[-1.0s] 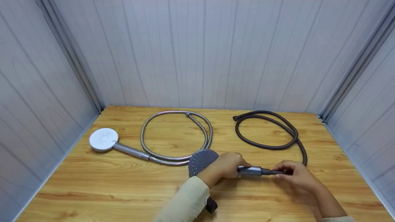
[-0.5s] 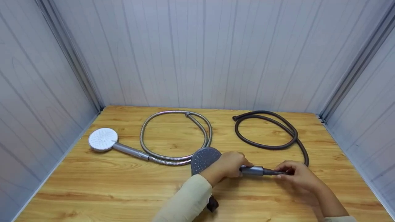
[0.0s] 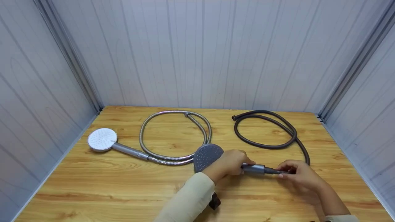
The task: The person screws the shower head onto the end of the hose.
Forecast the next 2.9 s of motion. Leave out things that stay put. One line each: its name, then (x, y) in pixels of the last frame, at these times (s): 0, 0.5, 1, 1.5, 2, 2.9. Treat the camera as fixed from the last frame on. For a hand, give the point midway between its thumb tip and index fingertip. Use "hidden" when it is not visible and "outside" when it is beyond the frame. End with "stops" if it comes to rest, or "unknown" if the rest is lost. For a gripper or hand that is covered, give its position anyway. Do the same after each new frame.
dark grey shower head: (214, 157) (216, 154) (219, 152) (222, 149) (225, 146) (226, 145)
left hand: (246, 165) (248, 163) (250, 160) (249, 158) (250, 158) (248, 155)

